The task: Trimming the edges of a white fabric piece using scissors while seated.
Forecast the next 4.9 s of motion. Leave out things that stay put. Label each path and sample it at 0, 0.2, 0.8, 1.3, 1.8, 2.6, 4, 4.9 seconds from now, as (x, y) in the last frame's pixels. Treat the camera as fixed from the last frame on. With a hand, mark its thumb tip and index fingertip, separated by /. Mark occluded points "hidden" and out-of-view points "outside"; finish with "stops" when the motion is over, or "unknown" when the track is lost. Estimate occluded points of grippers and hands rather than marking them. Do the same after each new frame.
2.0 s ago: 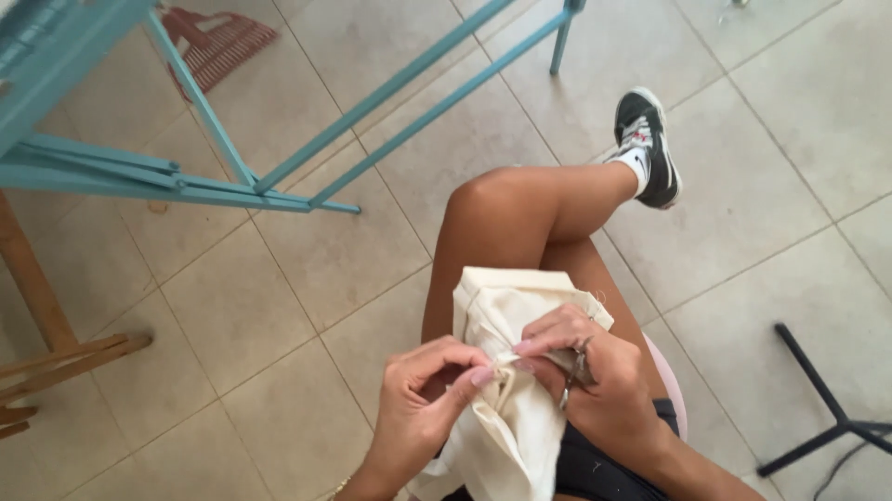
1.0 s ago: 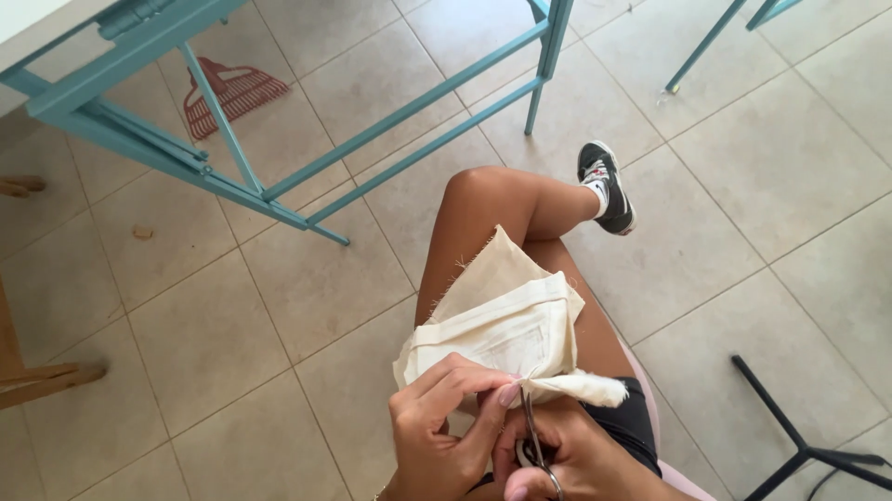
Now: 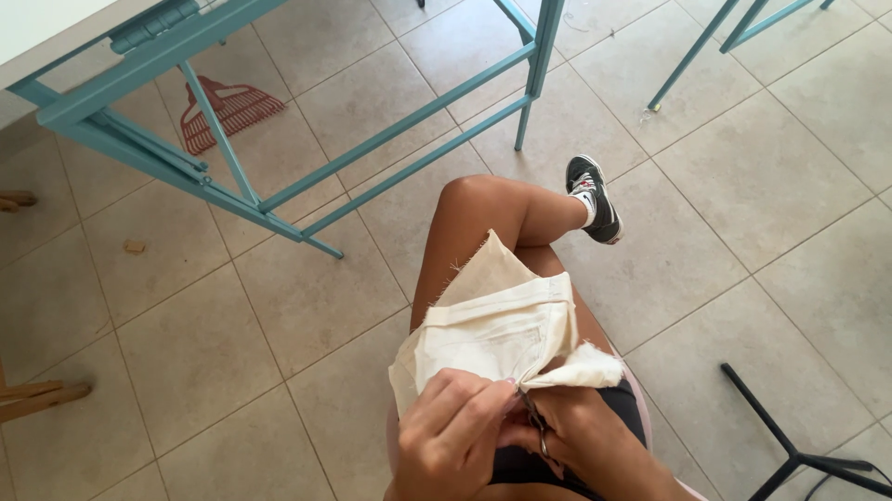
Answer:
white fabric piece: (496, 331) (496, 331) (495, 335) (496, 348) (492, 347) (481, 352) (488, 345) (496, 352)
small metal scissors: (538, 429) (535, 422) (534, 431) (570, 414) (562, 404) (573, 384) (553, 467) (554, 457)
left hand: (504, 390)/(509, 391) (499, 393)/(511, 389) (498, 399)/(510, 401) (500, 386)/(503, 391) (497, 390)/(497, 392) (507, 408)/(506, 419) (505, 405)/(513, 426) (501, 408)/(516, 423)
right hand: (494, 432)/(512, 413) (504, 414)/(521, 415) (489, 442)/(521, 456) (514, 390)/(523, 374) (519, 379)/(519, 384) (525, 394)/(524, 397) outside outside/(534, 475)

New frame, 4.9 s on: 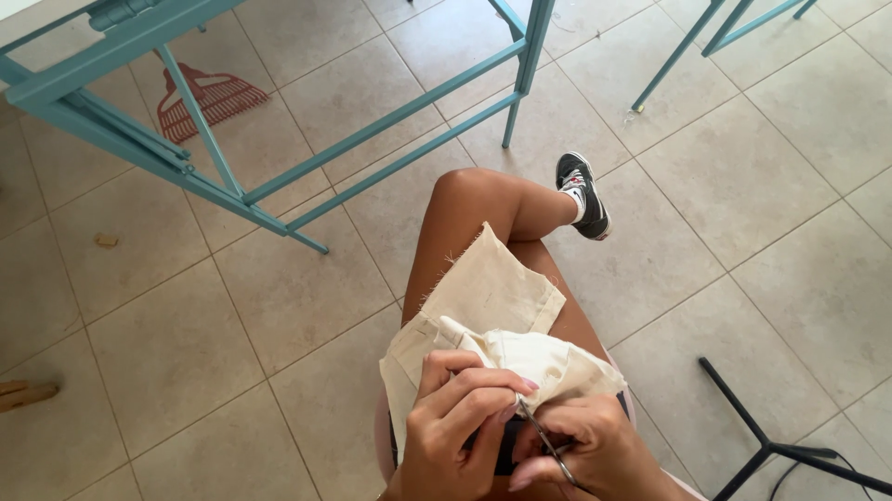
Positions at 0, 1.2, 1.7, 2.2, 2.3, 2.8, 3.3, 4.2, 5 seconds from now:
small metal scissors: (549, 445) (582, 395) (582, 407) (652, 437) (580, 477) (559, 445) (555, 427) (589, 398) (557, 459)
left hand: (501, 395)/(515, 410) (494, 384)/(496, 391) (527, 399)/(503, 394) (508, 395)/(509, 402) (507, 397)/(509, 400) (505, 397)/(507, 399) (513, 401)/(515, 400) (514, 407)/(511, 412) (513, 410)/(508, 420)
right hand: (508, 489)/(529, 463) (533, 389)/(545, 383) (534, 398)/(545, 397) (561, 410)/(591, 381) (550, 474)/(577, 442) (517, 476)/(560, 436) (509, 462)/(558, 429) (535, 401)/(540, 407) (511, 498)/(546, 465)

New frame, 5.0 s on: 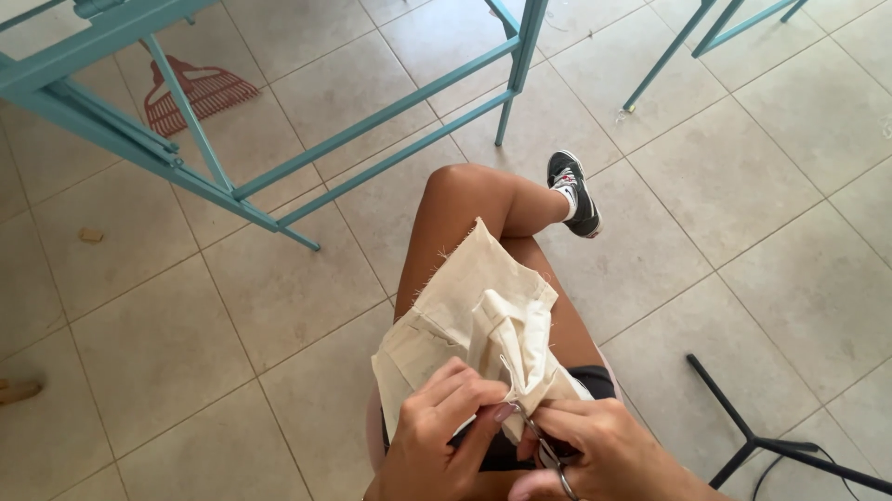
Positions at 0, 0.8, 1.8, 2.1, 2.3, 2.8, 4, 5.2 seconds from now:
small metal scissors: (551, 452) (554, 447) (606, 449) (603, 404) (621, 386) (589, 401) (551, 453) (617, 443)
left hand: (508, 403)/(503, 413) (515, 408)/(515, 417) (510, 409)/(521, 417) (509, 412)/(519, 417) (486, 396)/(492, 403) (507, 399)/(504, 395) (503, 405)/(506, 411) (495, 401)/(505, 412)
right hand: (504, 491)/(540, 458) (507, 478)/(561, 451) (536, 482)/(562, 457) (543, 396)/(550, 393) (560, 380)/(567, 379) (535, 408)/(539, 407) (530, 496)/(538, 481) (545, 481)/(540, 445)

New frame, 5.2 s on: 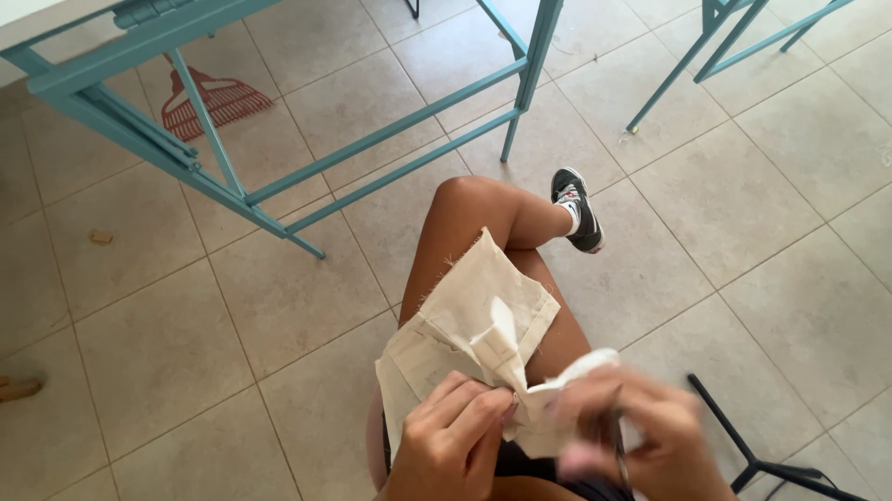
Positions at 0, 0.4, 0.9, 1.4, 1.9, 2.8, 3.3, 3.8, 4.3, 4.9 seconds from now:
small metal scissors: (617, 443) (582, 404) (567, 477) (552, 455) (564, 441) (597, 397) (597, 382) (581, 378) (552, 447) (556, 447)
left hand: (500, 399)/(509, 410) (509, 397)/(511, 407) (503, 405)/(501, 415) (505, 405)/(504, 414) (509, 407)/(515, 417) (510, 410)/(516, 416) (490, 387)/(492, 400) (498, 396)/(502, 401) stops
right hand: (547, 477)/(542, 445) (534, 388)/(549, 398) (539, 488)/(554, 488) (523, 494)/(538, 487) (519, 463)/(558, 449) (542, 448)/(554, 414) (543, 373)/(556, 387) (539, 384)/(553, 378) (513, 491)/(545, 467) (525, 496)/(555, 474)

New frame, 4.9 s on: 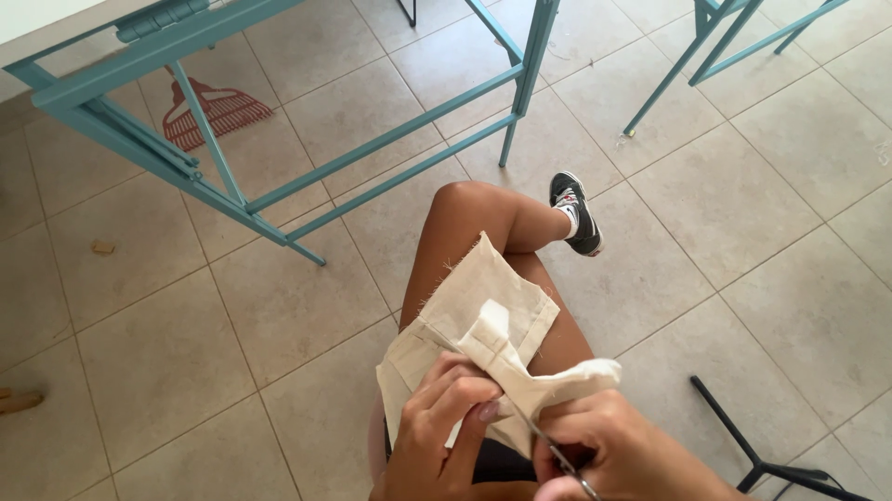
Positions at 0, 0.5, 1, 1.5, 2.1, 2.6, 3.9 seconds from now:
white fabric piece: (495, 345) (495, 345) (494, 343) (485, 350) (482, 341) (489, 342) (516, 347)
small metal scissors: (555, 449) (556, 440) (576, 391) (583, 403) (554, 385) (553, 453) (654, 345)
left hand: (492, 401)/(498, 409) (500, 405)/(508, 416) (495, 402)/(500, 411) (509, 419)/(503, 408) (513, 416)/(521, 409) (502, 407)/(516, 410) (473, 402)/(479, 403)
right hand: (524, 499)/(553, 477) (514, 483)/(546, 457) (519, 394)/(538, 380) (521, 389)/(550, 397) (513, 387)/(528, 379) (528, 475)/(554, 467) (588, 364)/(595, 350)

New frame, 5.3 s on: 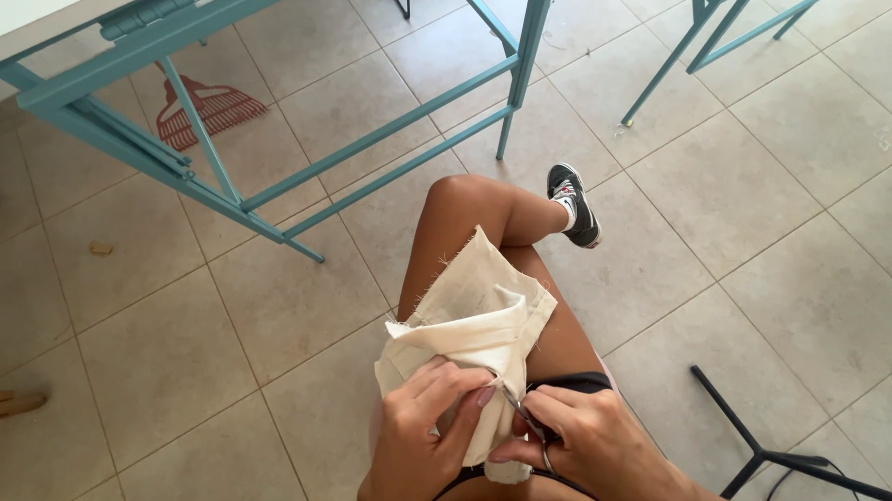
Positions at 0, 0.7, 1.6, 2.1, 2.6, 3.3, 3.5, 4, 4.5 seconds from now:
white fabric piece: (479, 342) (483, 344) (493, 357) (480, 342) (480, 344) (486, 346) (487, 346) (487, 349) (498, 357)
small metal scissors: (532, 424) (616, 365) (589, 374) (530, 449) (526, 449) (532, 448) (534, 446) (634, 296) (610, 367)
left hand: (485, 387)/(489, 388) (489, 393)/(496, 394) (504, 405)/(483, 405) (483, 391)/(487, 398) (480, 396)/(487, 403) (488, 400)/(493, 407) (487, 401)/(497, 408) (487, 407)/(499, 412) (454, 394)/(456, 403)
right hand: (491, 447)/(544, 433) (543, 397)/(554, 335) (534, 394)/(555, 376) (519, 485)/(522, 494) (502, 487)/(518, 489) (503, 492)/(524, 485) (506, 494)/(525, 487) (563, 430)/(561, 352) (549, 381)/(557, 376)

